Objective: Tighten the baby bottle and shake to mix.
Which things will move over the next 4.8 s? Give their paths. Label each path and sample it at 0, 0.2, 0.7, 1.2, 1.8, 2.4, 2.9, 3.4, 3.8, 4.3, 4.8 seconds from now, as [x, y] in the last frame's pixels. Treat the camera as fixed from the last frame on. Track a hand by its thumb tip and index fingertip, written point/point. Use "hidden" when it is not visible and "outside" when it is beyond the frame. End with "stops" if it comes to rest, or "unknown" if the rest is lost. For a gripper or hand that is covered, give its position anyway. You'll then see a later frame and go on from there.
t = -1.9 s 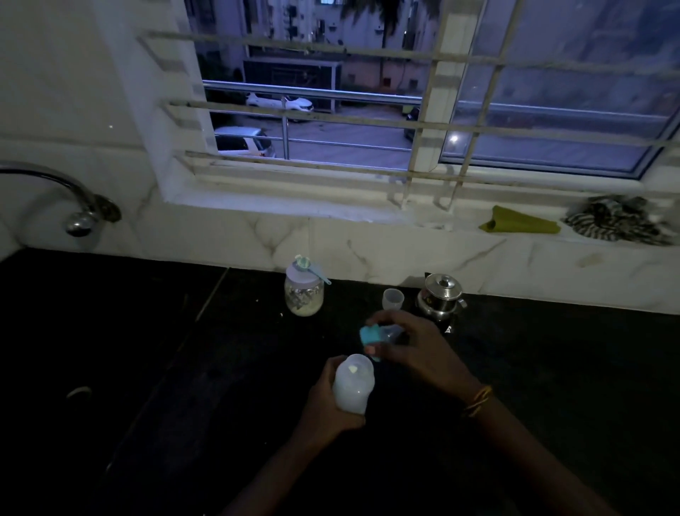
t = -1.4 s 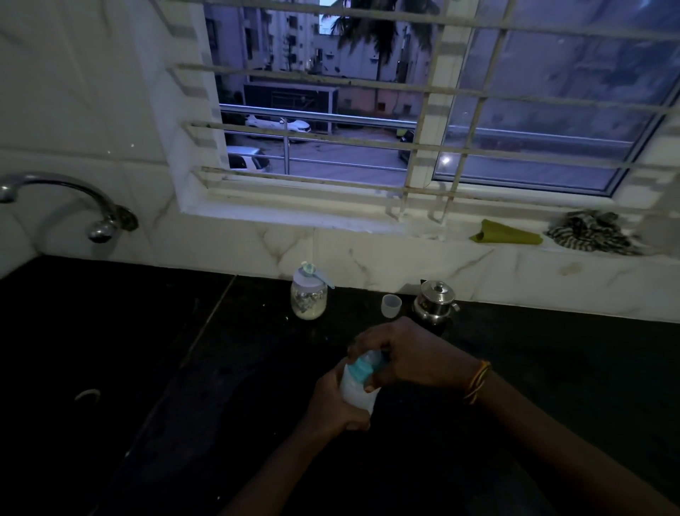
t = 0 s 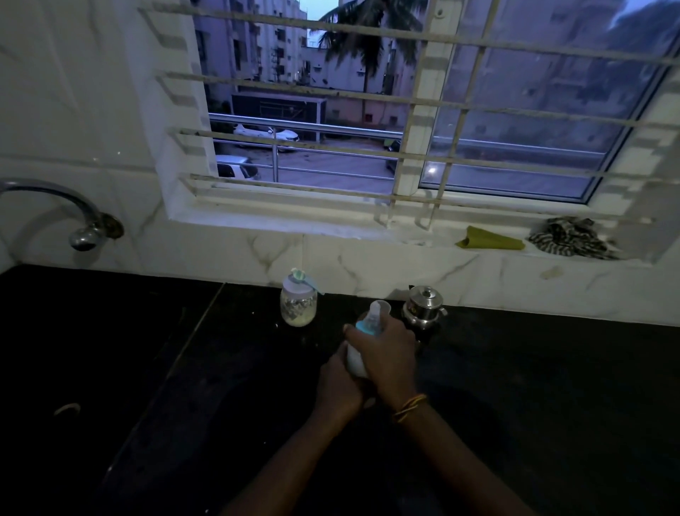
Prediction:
baby bottle: [358, 365] [352, 360] [350, 362] [336, 352] [332, 345] [335, 357] [339, 375] [351, 352] [409, 338] [414, 360] [395, 385]
teal collar with nipple: [369, 326] [368, 327] [352, 321] [338, 328] [333, 323] [338, 330] [342, 345] [371, 329] [447, 344] [451, 342] [432, 363]
clear bottle cap: [381, 307] [381, 307] [381, 307] [381, 300] [358, 271] [340, 312] [343, 326] [383, 321] [462, 354] [474, 338] [449, 358]
left hand: [376, 368]/[370, 348] [370, 364]/[360, 344] [373, 374]/[368, 355] [354, 361]/[337, 333] [350, 347]/[335, 332] [355, 362]/[343, 342] [358, 380]/[351, 355] [363, 380]/[347, 332] [351, 404]/[336, 383] [351, 401]/[330, 359] [354, 403]/[330, 361]
right hand: [347, 324]/[357, 331] [339, 318]/[356, 330] [332, 329]/[339, 322] [354, 298]/[357, 292] [353, 268]/[361, 254] [328, 330]/[334, 292] [326, 353]/[335, 307] [350, 345]/[388, 294] [418, 334]/[446, 330] [419, 357]/[482, 317] [416, 372]/[452, 343]

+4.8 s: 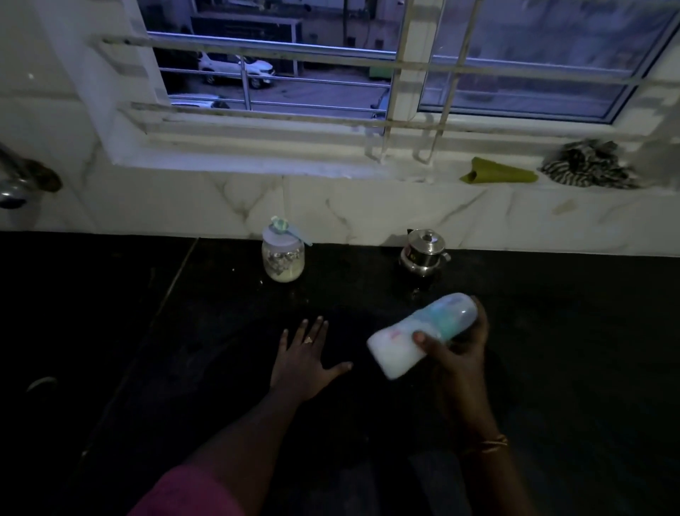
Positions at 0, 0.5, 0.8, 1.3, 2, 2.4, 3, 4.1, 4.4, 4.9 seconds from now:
baby bottle: [401, 347] [389, 367] [419, 324] [393, 337] [395, 343] [394, 358] [420, 298] [450, 290] [455, 302] [407, 319]
teal collar with nipple: [443, 320] [409, 332] [468, 321] [438, 314] [443, 334] [432, 324] [452, 251] [487, 236] [480, 247] [452, 286]
clear bottle cap: [459, 311] [416, 316] [483, 321] [453, 306] [460, 333] [445, 314] [466, 233] [503, 222] [491, 225] [467, 274]
left hand: [352, 362]/[324, 318] [354, 359]/[324, 317] [350, 360]/[323, 318] [350, 362]/[322, 319] [349, 360]/[324, 318] [349, 360]/[323, 318] [352, 361]/[322, 317] [350, 354]/[330, 350] [349, 353]/[326, 351] [349, 364]/[323, 315]
right hand: [426, 332]/[465, 294] [382, 360]/[430, 293] [429, 321]/[484, 296] [413, 322]/[470, 293] [408, 319]/[469, 318] [400, 327]/[461, 298] [411, 273]/[474, 209] [440, 242]/[501, 208] [433, 271]/[487, 199] [426, 296]/[473, 258]

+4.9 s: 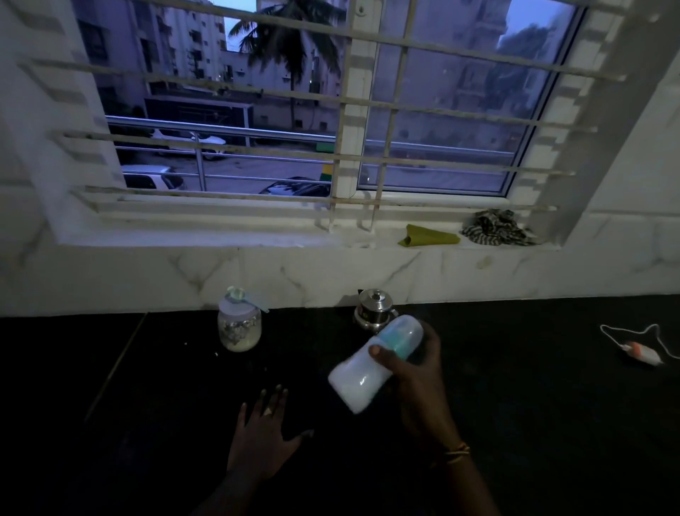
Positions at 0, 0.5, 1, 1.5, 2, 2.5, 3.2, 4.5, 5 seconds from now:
baby bottle: [360, 377] [371, 392] [353, 411] [356, 406] [365, 393] [347, 401] [351, 410] [342, 403] [343, 422]
teal collar with nipple: [395, 342] [403, 361] [389, 381] [394, 381] [405, 375] [384, 376] [389, 384] [380, 379] [377, 392]
clear bottle cap: [406, 330] [414, 348] [399, 371] [406, 374] [417, 371] [394, 368] [400, 376] [393, 371] [388, 384]
left hand: [310, 432]/[282, 383] [309, 433]/[282, 382] [313, 423]/[287, 397] [309, 419]/[288, 428] [308, 428]/[282, 383] stops
right hand: [374, 353]/[410, 315] [371, 370]/[419, 330] [370, 374]/[406, 354] [364, 377]/[393, 365] [377, 367]/[416, 357] [365, 371]/[398, 355] [363, 380]/[402, 359] [356, 374]/[394, 361] [356, 389]/[393, 371]

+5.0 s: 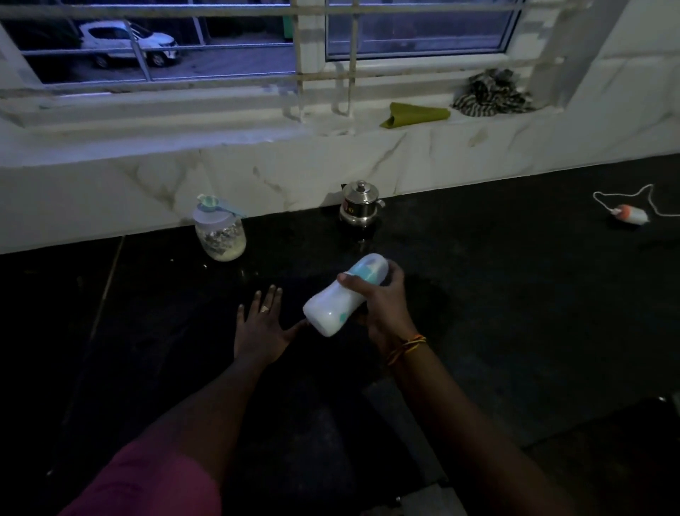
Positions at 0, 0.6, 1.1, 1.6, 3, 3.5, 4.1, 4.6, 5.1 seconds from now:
baby bottle: [333, 305] [327, 331] [335, 316] [337, 278] [336, 258] [338, 230] [365, 259] [336, 251] [311, 331]
teal collar with nipple: [363, 276] [348, 291] [337, 281] [336, 250] [340, 219] [359, 254] [371, 244] [380, 236] [319, 281]
clear bottle cap: [374, 266] [357, 278] [337, 260] [335, 229] [341, 195] hidden hidden [391, 230] [321, 266]
right hand: [342, 275]/[379, 254] [325, 301]/[360, 263] [315, 304]/[339, 234] [320, 276]/[352, 193] [318, 251]/[342, 171] [350, 210]/[324, 219] [347, 228]/[338, 245] [352, 222]/[353, 221] [302, 299]/[320, 245]

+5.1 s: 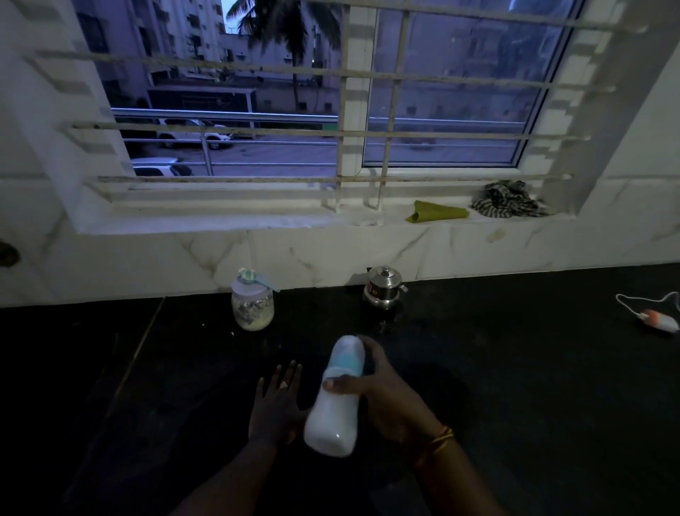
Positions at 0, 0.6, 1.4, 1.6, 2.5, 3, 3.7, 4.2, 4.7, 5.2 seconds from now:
baby bottle: [334, 416] [346, 402] [355, 346] [372, 332] [352, 354] [357, 414] [375, 335] [353, 351] [366, 336] [352, 351]
teal collar with nipple: [345, 364] [361, 352] [390, 314] [391, 316] [395, 327] [366, 365] [385, 346] [399, 333] [397, 337] [397, 341]
clear bottle cap: [348, 349] [365, 334] [402, 302] [404, 305] [410, 317] [369, 347] [395, 336] [413, 328] [413, 339] [409, 338]
right hand: [328, 381]/[348, 329] [336, 373]/[367, 314] [367, 325]/[390, 290] [381, 322]/[363, 302] [361, 340]/[393, 298] [341, 377]/[368, 325] [390, 326]/[374, 318] [370, 333]/[397, 306] [381, 323]/[386, 316] [367, 333]/[401, 320]

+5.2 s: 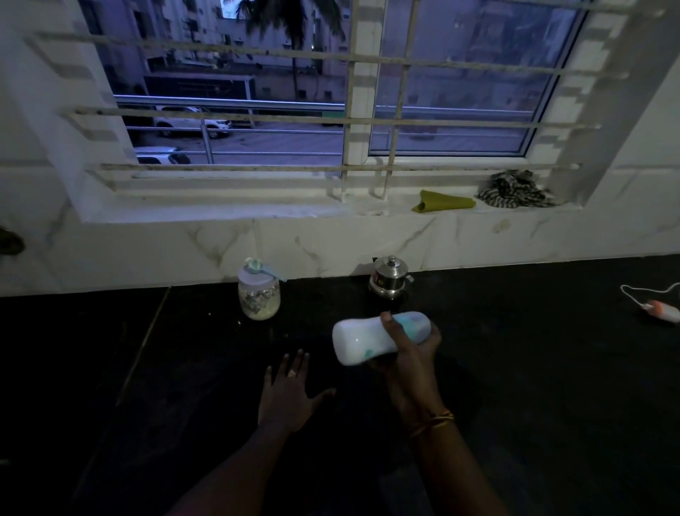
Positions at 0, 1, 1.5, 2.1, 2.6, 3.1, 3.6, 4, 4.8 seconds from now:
baby bottle: [362, 339] [369, 370] [388, 350] [387, 346] [376, 356] [385, 349] [374, 365] [387, 333] [370, 362]
teal collar with nipple: [407, 330] [406, 341] [429, 331] [429, 329] [418, 340] [430, 342] [412, 337] [431, 317] [411, 335]
clear bottle cap: [420, 327] [418, 334] [444, 325] [444, 324] [431, 336] [444, 339] [426, 325] [449, 312] [426, 327]
right hand: [378, 322]/[411, 309] [387, 343]/[421, 317] [400, 330]/[441, 306] [404, 326]/[443, 305] [399, 333]/[434, 320] [405, 334]/[448, 324] [384, 350]/[428, 310] [409, 322]/[450, 300] [400, 338]/[428, 316]

